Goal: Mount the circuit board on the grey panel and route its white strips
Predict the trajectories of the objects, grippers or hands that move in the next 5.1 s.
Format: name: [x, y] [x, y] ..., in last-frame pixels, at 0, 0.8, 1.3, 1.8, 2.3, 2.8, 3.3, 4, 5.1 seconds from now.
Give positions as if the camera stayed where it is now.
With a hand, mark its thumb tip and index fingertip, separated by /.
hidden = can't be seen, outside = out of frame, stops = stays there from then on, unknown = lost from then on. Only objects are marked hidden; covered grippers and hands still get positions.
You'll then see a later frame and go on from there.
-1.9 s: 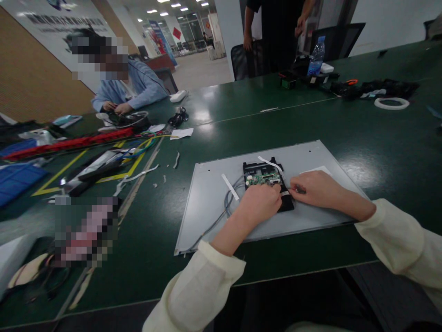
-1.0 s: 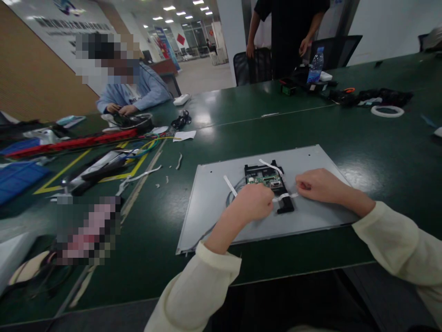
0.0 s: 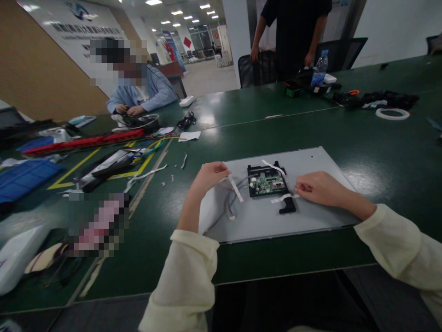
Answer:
grey panel: [275, 196] [275, 196] [275, 196] [275, 196] [275, 196] [275, 196] [275, 196] [275, 194] [346, 164]
white strip: [235, 187] [237, 190] [237, 191] [236, 189] [236, 192] [238, 194] [237, 193] [362, 133] [362, 133]
left hand: [232, 173]/[229, 174] [235, 182]/[233, 177] [236, 185]/[233, 179] [234, 183]/[234, 182] [233, 180]/[230, 180] [233, 181]/[229, 186] [227, 180]/[225, 184] [223, 175]/[222, 177] [229, 175]/[226, 179]
right hand: [298, 190]/[306, 192] [297, 191]/[305, 194] [273, 211]/[258, 194] [241, 233]/[235, 204] [244, 229]/[239, 211] [247, 222]/[242, 215] [247, 229]/[244, 226] [248, 239]/[235, 230] [290, 155]/[287, 147]

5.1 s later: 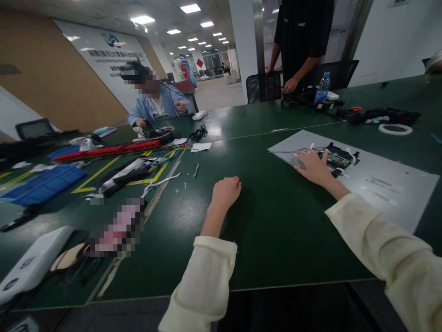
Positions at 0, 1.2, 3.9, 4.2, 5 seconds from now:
grey panel: [352, 175] [395, 177] [389, 173] stops
circuit board in black bracket: [339, 160] [339, 160] hidden hidden [283, 186]
left hand: [240, 183]/[237, 187] [242, 185]/[239, 188] [245, 187]/[243, 188] [245, 187]/[243, 188] [249, 180]/[248, 176]
right hand: [297, 165]/[295, 158] [323, 161]/[327, 153] unknown

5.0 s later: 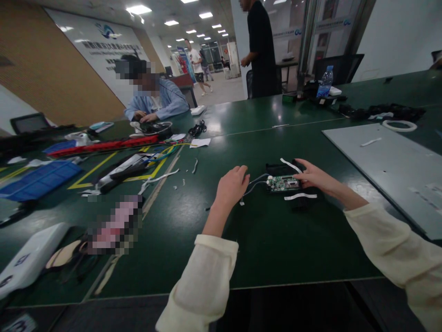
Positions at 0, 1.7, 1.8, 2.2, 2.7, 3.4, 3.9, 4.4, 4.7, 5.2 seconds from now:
circuit board in black bracket: [284, 183] [279, 192] stops
white strip: [371, 142] [371, 142] [371, 142] [371, 142] [371, 142] hidden hidden hidden [407, 108] [254, 166]
white strip: [291, 165] [286, 179] stops
white strip: [300, 196] [291, 208] stops
left hand: [249, 177]/[248, 172] [273, 194]/[272, 179] stops
right hand: [294, 176]/[295, 160] [387, 139]/[372, 138] [389, 139]/[374, 138] [391, 130]/[385, 132] [378, 138]/[378, 138] [389, 138]/[395, 128] unknown

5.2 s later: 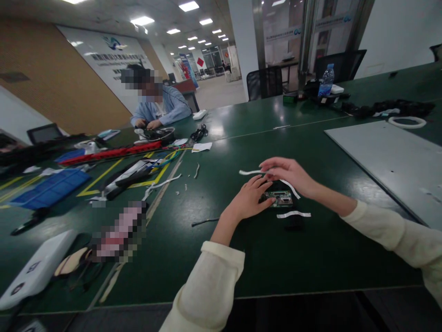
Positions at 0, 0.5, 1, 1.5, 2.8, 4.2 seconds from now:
grey panel: [398, 170] [398, 170] [398, 170] [401, 169] [382, 175] [299, 204]
circuit board in black bracket: [280, 198] [280, 198] [280, 198] [280, 198] [269, 183] [283, 187]
white strip: [252, 172] [237, 201] [246, 202] [246, 203] [235, 199] [250, 202]
white strip: [291, 187] [291, 187] [291, 187] [291, 187] [277, 163] [291, 168]
white strip: [294, 213] [294, 213] [294, 213] [294, 213] [286, 194] [303, 200]
left hand: [273, 201]/[273, 185] [270, 200]/[273, 185] [272, 201]/[273, 184] [278, 211]/[274, 182] [267, 197]/[261, 165] [283, 202]/[275, 169]
right hand: [272, 170]/[263, 165] [261, 220]/[240, 211] [270, 186]/[256, 179] [338, 148]/[347, 146] [308, 169]/[313, 157] [296, 313]/[259, 269]

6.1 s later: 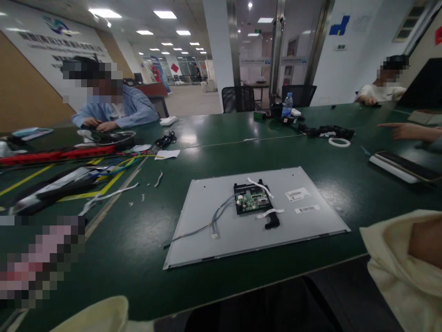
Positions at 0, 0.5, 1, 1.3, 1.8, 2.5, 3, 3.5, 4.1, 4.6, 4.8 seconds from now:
circuit board in black bracket: [252, 199] [252, 199] [252, 199] [255, 202] [254, 201] [247, 200] [248, 198] [246, 193] [248, 195] [252, 196] [252, 196]
white strip: hidden hidden [213, 199] [223, 206] [218, 206] [211, 205] [213, 206] [212, 203] [214, 205] [218, 202] [232, 194]

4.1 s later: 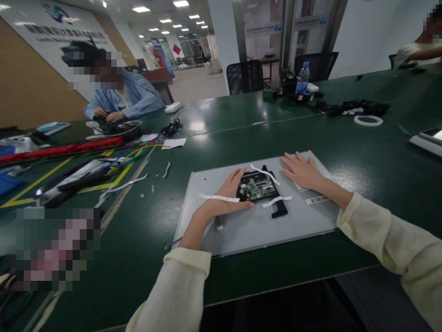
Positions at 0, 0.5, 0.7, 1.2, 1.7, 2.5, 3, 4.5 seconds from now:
white strip: [220, 197] [224, 194] [240, 185] [242, 184] [240, 186] [244, 196] [245, 196] [241, 193]
left hand: [252, 205]/[246, 169] [258, 187]/[253, 166] [256, 175]/[261, 167] [255, 177]/[261, 175] [261, 178]/[262, 171] [271, 184]/[274, 183] [272, 189]/[273, 185] [280, 199]/[274, 209]

